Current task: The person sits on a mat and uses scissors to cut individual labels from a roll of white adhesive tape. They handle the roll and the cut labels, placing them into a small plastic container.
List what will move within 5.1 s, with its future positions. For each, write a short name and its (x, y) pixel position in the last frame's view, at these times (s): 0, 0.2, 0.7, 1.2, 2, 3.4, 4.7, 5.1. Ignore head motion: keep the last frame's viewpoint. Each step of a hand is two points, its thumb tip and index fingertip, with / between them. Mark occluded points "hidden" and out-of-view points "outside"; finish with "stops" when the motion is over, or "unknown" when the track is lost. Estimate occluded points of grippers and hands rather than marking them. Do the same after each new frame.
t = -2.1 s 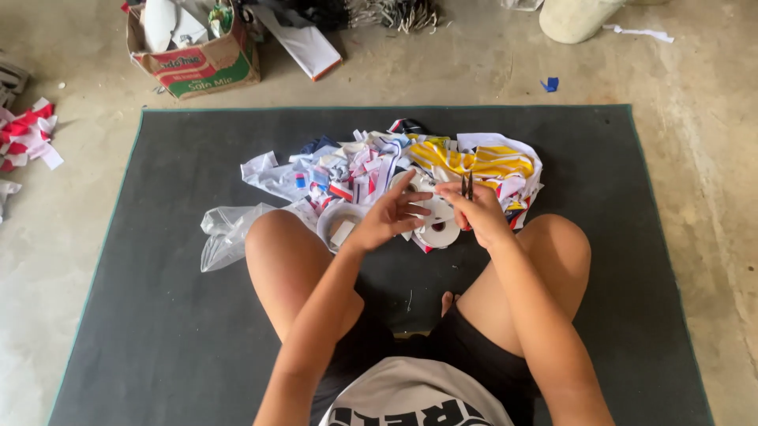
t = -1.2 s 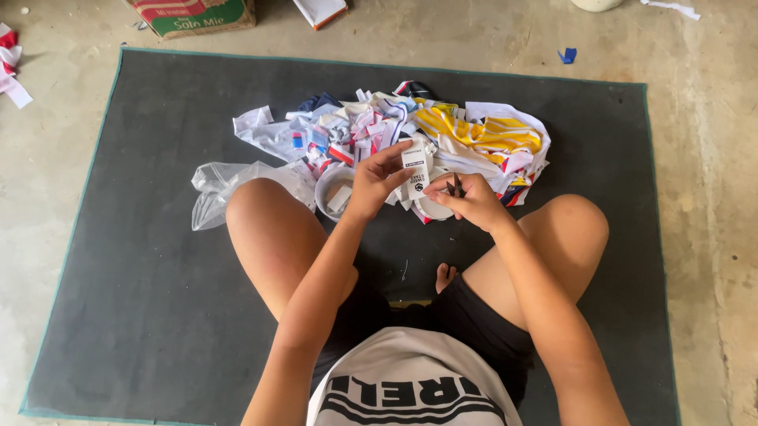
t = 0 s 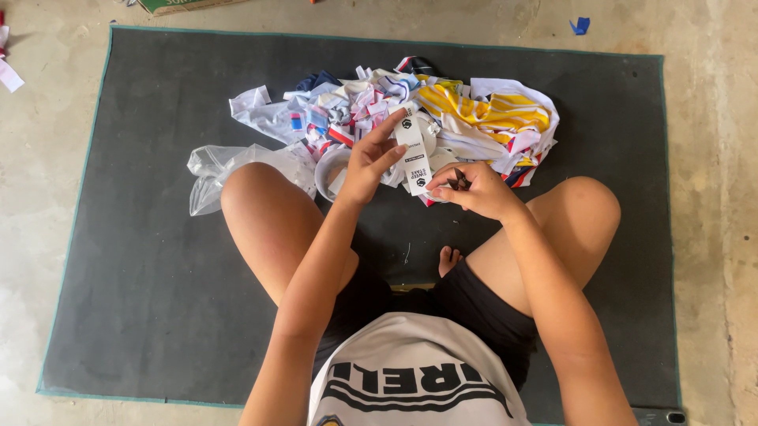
white printed label strip: (413, 154) (410, 150) (409, 147) (408, 147) (409, 147) (405, 143) stops
left hand: (403, 147)/(400, 109) (387, 138)/(390, 107) (374, 133)/(385, 106) (369, 132)/(381, 105) (366, 132)/(379, 106) (359, 130)/(372, 103) (361, 128)/(374, 103) (375, 134)/(374, 101)

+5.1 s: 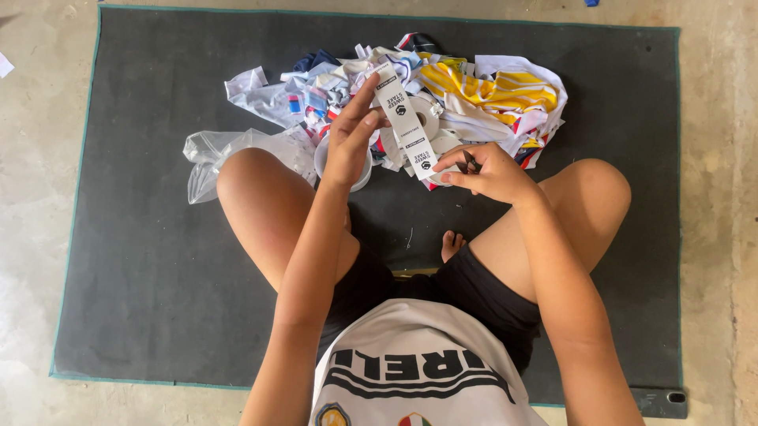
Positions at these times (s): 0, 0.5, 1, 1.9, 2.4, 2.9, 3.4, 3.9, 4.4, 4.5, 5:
small red-handled thread scissors: (470, 163) (473, 155) (477, 140) (522, 119) (523, 119) (541, 122) (545, 111) (537, 111) (495, 143) (483, 146) (470, 149)
white printed label strip: (405, 123) (429, 143) (441, 150) (478, 121) (479, 120) (492, 120) (501, 110) (493, 112) (451, 140) (444, 143) (441, 150)
small white printed label: hidden (343, 162) (343, 162) (343, 162) (345, 153) (348, 142) (346, 144) (362, 112) (351, 154) stops
left hand: (375, 116)/(373, 80) (429, 153)/(429, 120) (437, 165)/(444, 125) (354, 180)/(353, 173) (356, 171)/(347, 168) (352, 157)/(349, 137) (354, 159)/(345, 125) (375, 147)/(371, 127) (450, 150)/(453, 119) (447, 151)/(446, 116) (440, 169)/(442, 131)
right hand: (442, 178)/(434, 172) (446, 165)/(439, 157) (451, 151)/(452, 139) (488, 121)/(490, 114) (490, 118)/(492, 111) (505, 119)/(510, 112) (513, 104)/(519, 100) (503, 109)/(509, 104) (468, 149)/(467, 139) (461, 147)/(466, 130) (464, 139)/(471, 126)

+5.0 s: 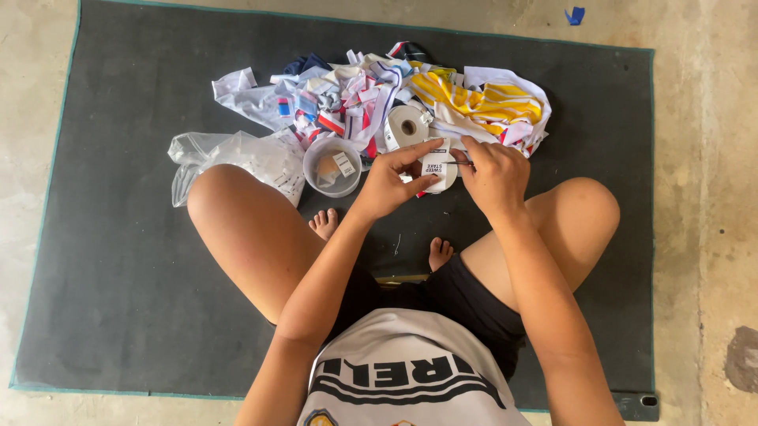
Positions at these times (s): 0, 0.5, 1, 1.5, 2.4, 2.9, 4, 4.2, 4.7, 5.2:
small red-handled thread scissors: (462, 162) (462, 161) (459, 161) (457, 163) (456, 165) (455, 166) (449, 167) (448, 167) (489, 172) (535, 141)
white printed label strip: (435, 162) (438, 164) (438, 164) (439, 162) (439, 162) (440, 162) (445, 154) (445, 153) (446, 157) (481, 172)
cut white label with black logo: hidden hidden hidden hidden hidden hidden (440, 184) (440, 184) (453, 203) (449, 225)
left hand: (433, 180)/(437, 143) (435, 182)/(440, 145) (437, 184)/(441, 143) (439, 185)/(442, 142) (439, 185)/(442, 141) (439, 186)/(444, 141) (444, 190)/(449, 146) (444, 190)/(449, 145) (454, 209)/(470, 165) (449, 233)/(471, 205)
right hand: (456, 151)/(464, 139) (458, 151)/(465, 137) (460, 150)/(461, 138) (460, 151)/(460, 138) (462, 158)/(459, 142) (464, 158)/(458, 142) (464, 162)/(459, 171) (463, 162)/(459, 170) (478, 137)/(458, 143) (499, 134)/(503, 109)

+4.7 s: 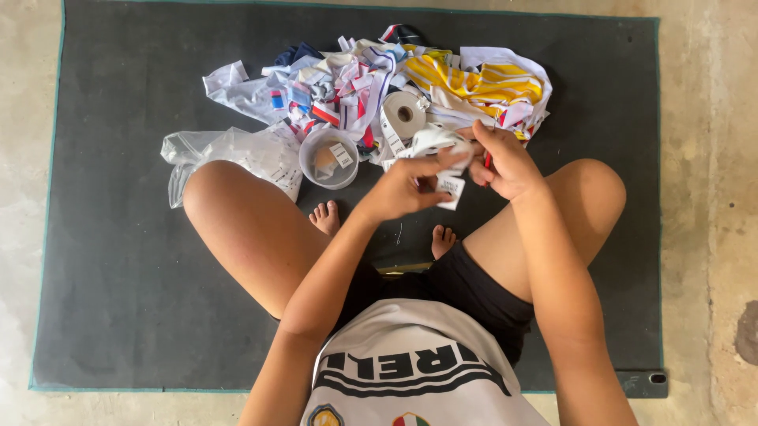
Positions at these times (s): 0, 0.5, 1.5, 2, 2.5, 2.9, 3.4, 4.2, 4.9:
small red-handled thread scissors: (487, 157) (533, 123) (558, 119) (571, 119) stops
white printed label strip: (441, 144) (479, 158) (482, 156) (481, 153) (478, 152) stops
cut white label with black logo: (450, 192) (448, 214) (422, 223) (413, 216) (412, 211) (410, 210) (408, 208) (408, 204) (413, 203)
left hand: (451, 197)/(466, 152) (448, 222)/(470, 193) (420, 231)/(441, 213) (413, 223)/(434, 205) (414, 218)/(428, 202) (414, 216)/(427, 201) (411, 214)/(429, 196) (413, 206)/(425, 196) (412, 205)/(425, 194)
right hand: (474, 122)/(454, 129) (496, 118)/(499, 91) (527, 105)/(530, 83) (542, 100)/(544, 82) stops

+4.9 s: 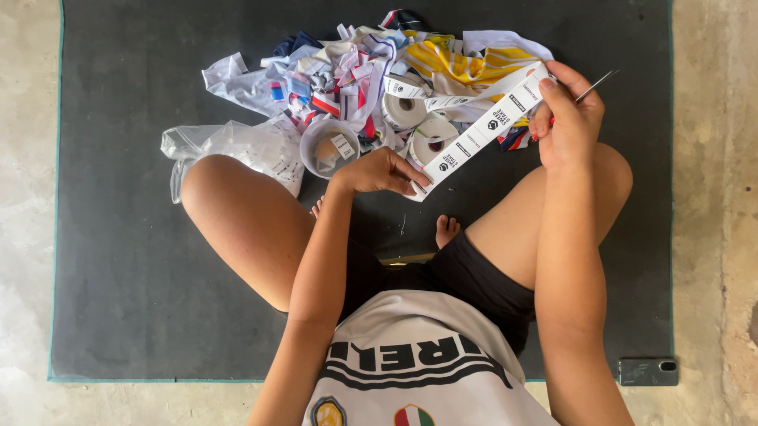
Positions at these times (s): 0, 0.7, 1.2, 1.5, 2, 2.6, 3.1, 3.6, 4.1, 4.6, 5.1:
small red-handled thread scissors: (578, 98) (581, 98) (581, 97) (572, 93) (572, 93) (575, 93) (573, 94) (567, 93) (568, 100) (545, 107) (518, 104)
white printed label strip: (481, 133) (484, 130) (484, 127) (480, 109) (481, 119) (486, 110) (508, 98) (504, 98) (504, 106) (496, 107) (468, 109)
cut white label with black logo: (415, 192) (415, 189) (412, 187) (406, 155) (411, 166) (386, 137) (348, 136) (337, 145) hidden hidden hidden
left hand: (413, 195)/(427, 183) (412, 191)/(423, 186) (412, 187)/(421, 185) (407, 159)/(414, 151) (413, 174)/(421, 166) (376, 128)/(388, 117) (334, 114)/(345, 109) (304, 124)/(314, 140) (319, 120)/(336, 140) (392, 186)/(391, 181) (391, 182)/(380, 186)
right hand: (546, 81)/(546, 64) (550, 80)/(550, 64) (550, 76)/(550, 62) (540, 76)/(542, 62) (540, 75)/(542, 61) (548, 73)/(549, 62) (545, 74)/(545, 64) (538, 75)/(538, 63) (536, 85)/(538, 73) (512, 96)/(516, 81) (482, 97)/(483, 82)

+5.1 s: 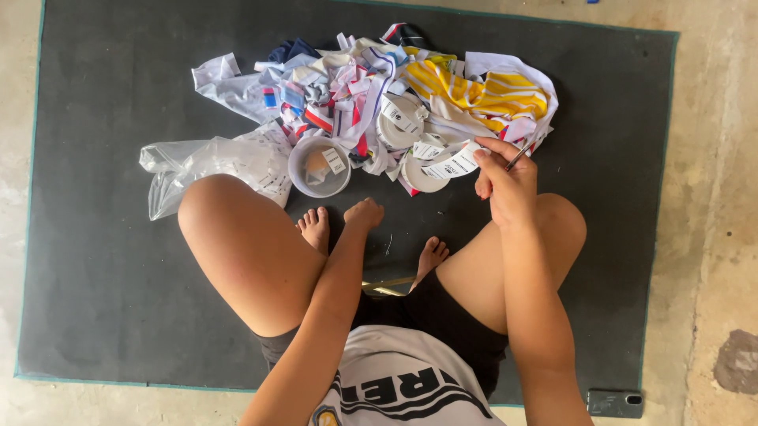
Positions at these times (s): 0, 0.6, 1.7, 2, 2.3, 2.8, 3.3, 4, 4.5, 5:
small red-handled thread scissors: (510, 164) (527, 171) (532, 169) (533, 170) (534, 170) (533, 170) (531, 169) stops
white printed label strip: (459, 162) (472, 164) (479, 161) (479, 161) (479, 160) (471, 163) (466, 165) (462, 165) (463, 166) (457, 168)
left hand: (380, 204)/(369, 206) (398, 208)/(387, 207) (397, 157)/(416, 166) (393, 153)/(413, 155) (397, 161)/(408, 153) (395, 160)/(400, 152) (389, 217)/(380, 207) (389, 217)/(380, 218) (385, 220)/(389, 209) (385, 165)/(384, 174)
right hand: (475, 153)/(477, 137) (498, 156)/(496, 141) (513, 151)/(509, 138) (513, 151)/(509, 139) (512, 152)/(509, 139) (511, 151)/(508, 139) (508, 152)/(504, 139) (503, 151)/(500, 139) (500, 152)/(496, 138) (497, 151)/(493, 137)

